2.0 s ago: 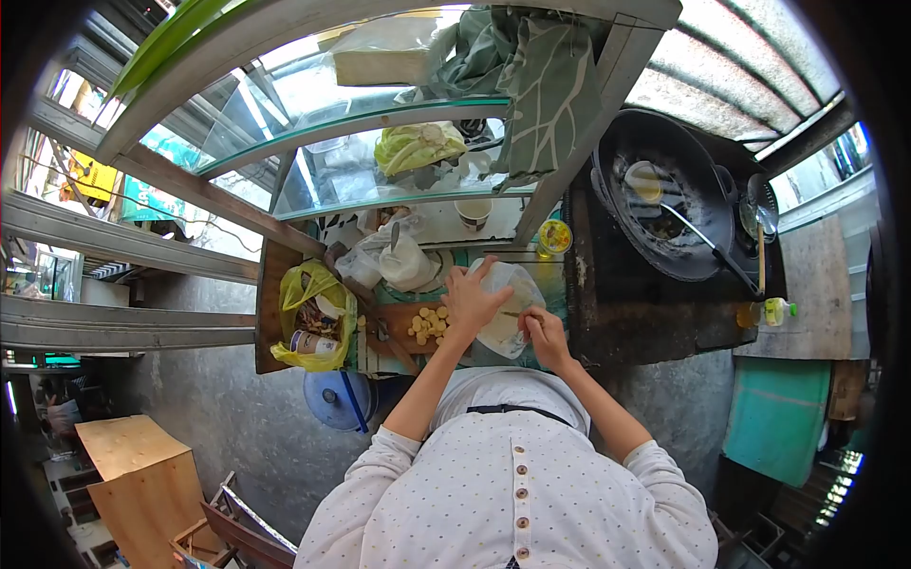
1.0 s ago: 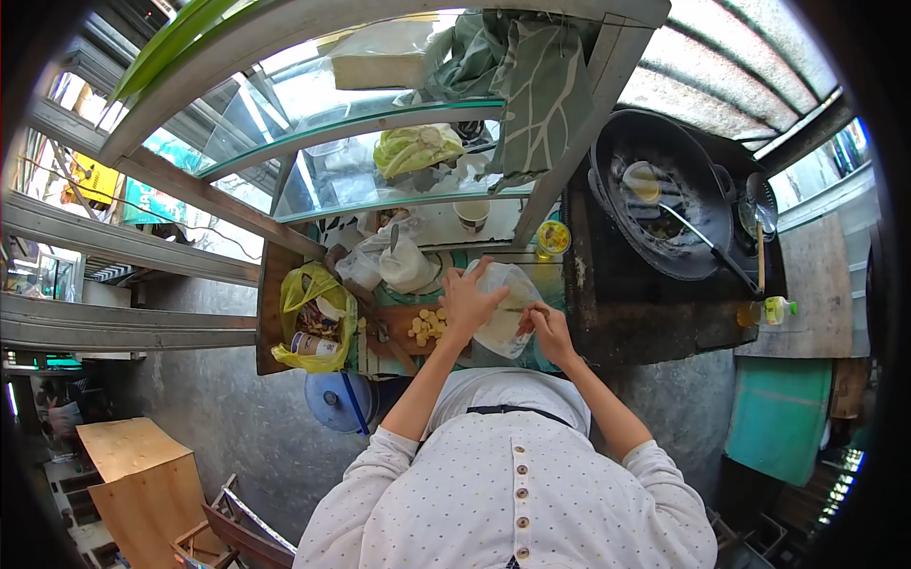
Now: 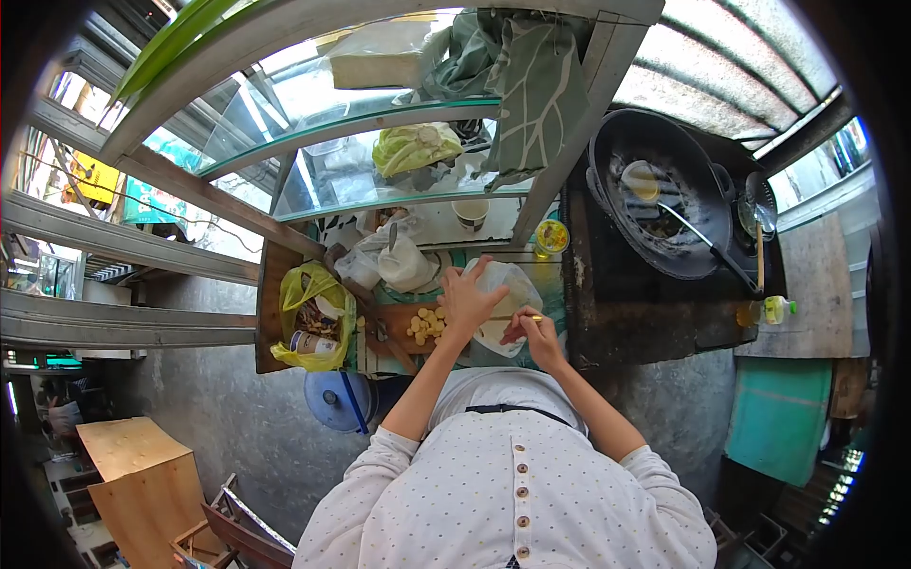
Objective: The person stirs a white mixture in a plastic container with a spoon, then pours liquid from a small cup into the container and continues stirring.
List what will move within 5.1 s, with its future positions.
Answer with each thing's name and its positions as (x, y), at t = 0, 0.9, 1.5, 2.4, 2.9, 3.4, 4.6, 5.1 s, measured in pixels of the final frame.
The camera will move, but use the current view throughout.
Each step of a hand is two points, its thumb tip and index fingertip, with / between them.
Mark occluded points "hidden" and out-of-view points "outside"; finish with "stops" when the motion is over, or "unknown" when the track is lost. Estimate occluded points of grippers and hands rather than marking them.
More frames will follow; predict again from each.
thin-handled spoon: (524, 317) (500, 330) (502, 327) (500, 327) (503, 317) (517, 327) hidden (520, 322)
small paper cup: (468, 212) (468, 212) (468, 212) (468, 212) (468, 212) (468, 212) (471, 213) (525, 295)
right hand: (522, 318)/(513, 327) (520, 325)/(513, 335) (522, 319)/(514, 329) (513, 319)/(506, 328) (521, 310)/(512, 318) (528, 328)/(518, 330) (459, 222)/(475, 198) (525, 310)/(531, 274)

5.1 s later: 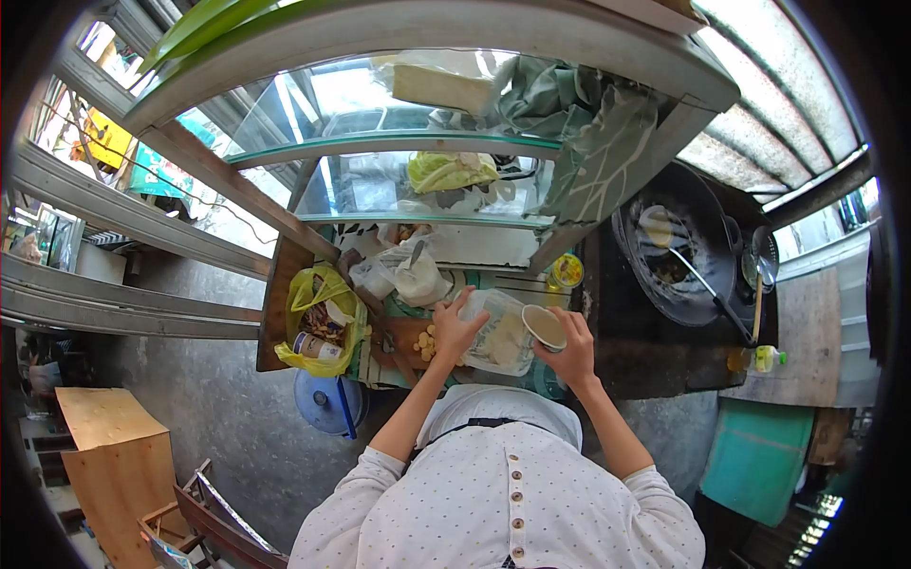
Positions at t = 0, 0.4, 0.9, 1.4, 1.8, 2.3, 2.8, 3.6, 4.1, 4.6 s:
small paper cup: (544, 329) (535, 348) (534, 347) (534, 348) (532, 348) (515, 272) (497, 238) stops
left hand: (486, 317)/(471, 287) (494, 320)/(479, 288) (496, 322)/(479, 290) (495, 321)/(478, 290) (495, 320)/(477, 288) (487, 319)/(470, 289) (485, 320)/(470, 290) (489, 304)/(454, 275) (607, 458)/(627, 444) (577, 411)/(583, 367)
right hand: (540, 342)/(552, 310) (540, 369)/(540, 336) (537, 371)/(536, 339) (538, 370)/(538, 340) (538, 368)/(538, 336) (513, 288)/(521, 252) (485, 249)/(500, 231) (496, 288)/(492, 284) (485, 283)/(482, 279) (499, 295)/(496, 289)

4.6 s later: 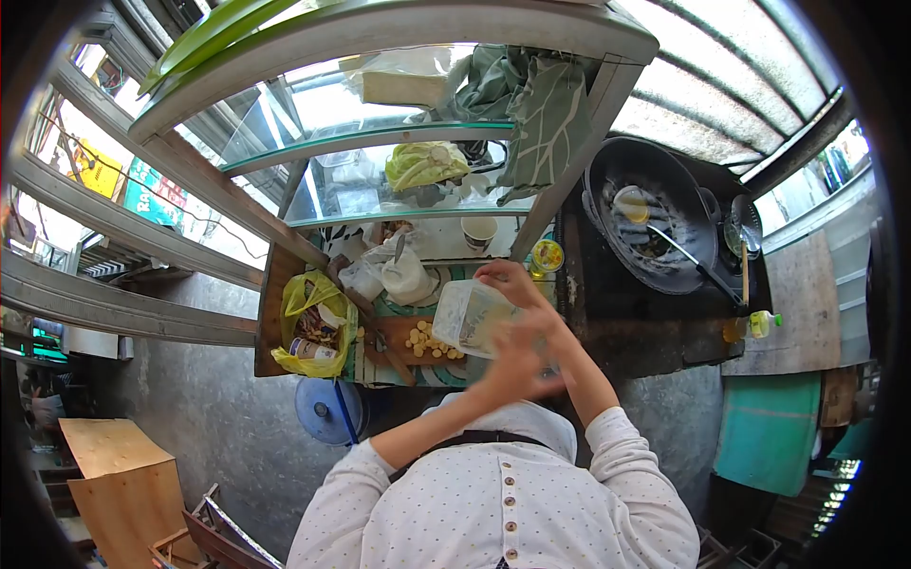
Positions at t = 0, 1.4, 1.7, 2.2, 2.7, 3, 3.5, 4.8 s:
clear plastic container: (474, 319) (494, 320) (495, 320) (495, 320) (495, 320) (495, 320) hidden (499, 321)
thin-handled spoon: hidden (516, 344) (523, 322) (516, 341) (517, 326) (513, 340) (518, 327) (521, 316)
left hand: (566, 380)/(565, 333) (487, 315)/(461, 279) stops
right hand: (480, 280)/(478, 276) (534, 351)/(531, 350) (544, 333)/(541, 329) (539, 344)/(533, 343) (536, 334)/(533, 332) (525, 346)/(526, 347) (531, 339)/(532, 340) (538, 328)/(541, 329)

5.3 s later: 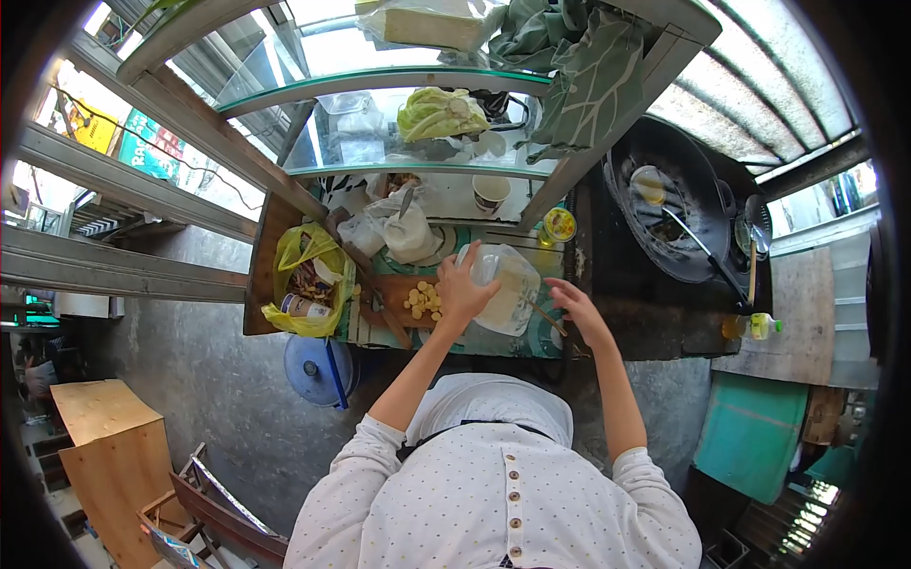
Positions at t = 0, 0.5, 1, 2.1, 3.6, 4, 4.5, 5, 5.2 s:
thin-handled spoon: (544, 314) (544, 314) (544, 314) (530, 304) (524, 324) (533, 304) (530, 293) (530, 321) (536, 291)
right hand: (554, 288)/(551, 279) (545, 242)/(544, 216) (545, 108)/(555, 127) (535, 313)/(542, 309) (542, 331)/(537, 330) (548, 323)/(545, 319) (545, 306)/(542, 299) (543, 326)/(542, 323) (550, 305)/(546, 299)

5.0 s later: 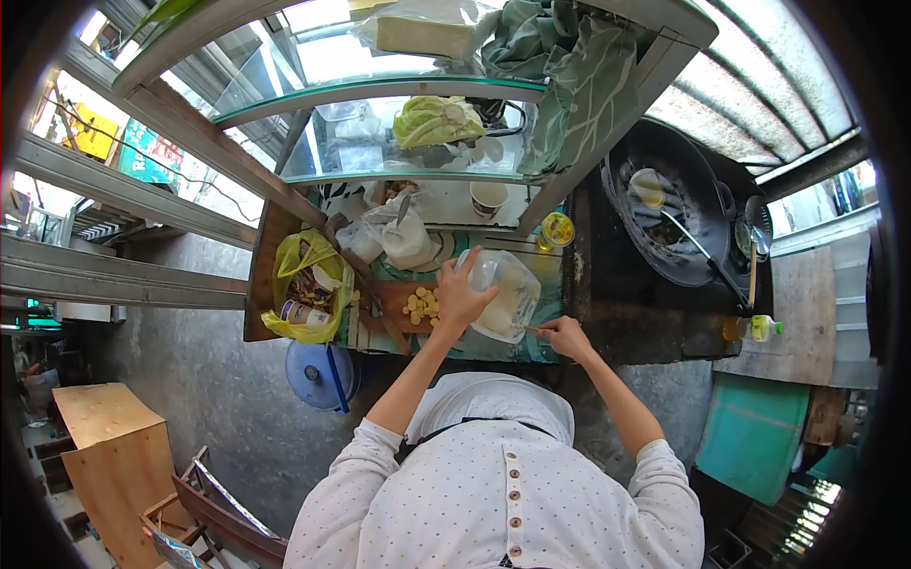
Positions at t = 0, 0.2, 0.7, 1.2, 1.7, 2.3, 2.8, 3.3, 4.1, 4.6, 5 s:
thin-handled spoon: (528, 327) (533, 297) (529, 325) (523, 334) (524, 321) (525, 321) (520, 331) (523, 324) (531, 299) (540, 297) (541, 297)
right hand: (541, 331)/(541, 328) (548, 310)/(544, 305) (543, 330)/(543, 327) (538, 339)/(537, 335) (541, 329)/(535, 330) (539, 325)/(536, 322) (534, 336)/(533, 336) (538, 334)/(535, 331) (543, 314)/(538, 302) (555, 311)/(552, 302) (556, 311)/(553, 304)

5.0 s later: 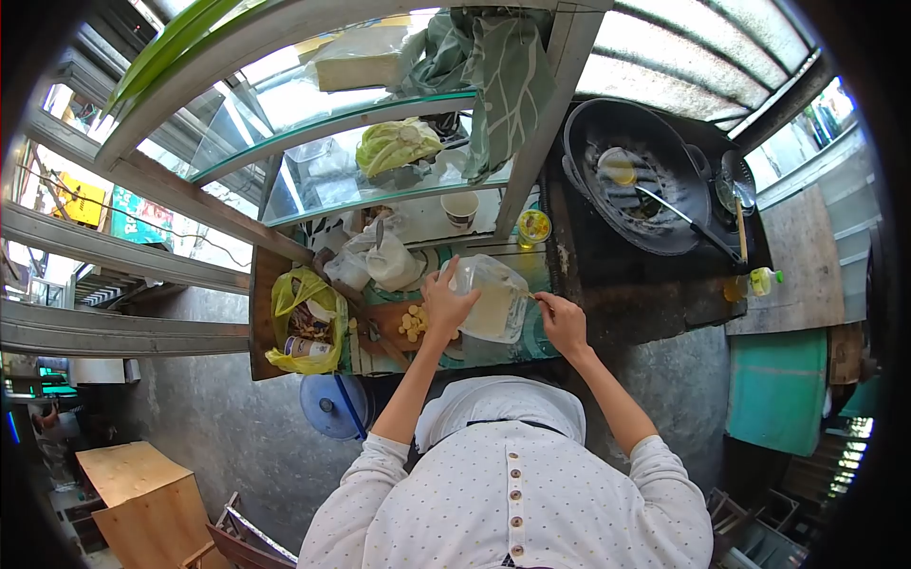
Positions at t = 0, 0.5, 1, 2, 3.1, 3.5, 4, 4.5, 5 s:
thin-handled spoon: (522, 293) (521, 303) (502, 298) (521, 312) (521, 310) (523, 303) (522, 299) (523, 303) (522, 308)
right hand: (542, 304)/(538, 298) (538, 314)/(535, 309) (516, 311)/(509, 303) (531, 317)/(532, 318) (534, 326)/(531, 320) (535, 319)/(530, 314) (535, 317)/(532, 312) (535, 321)/(531, 317) (535, 325)/(532, 323)

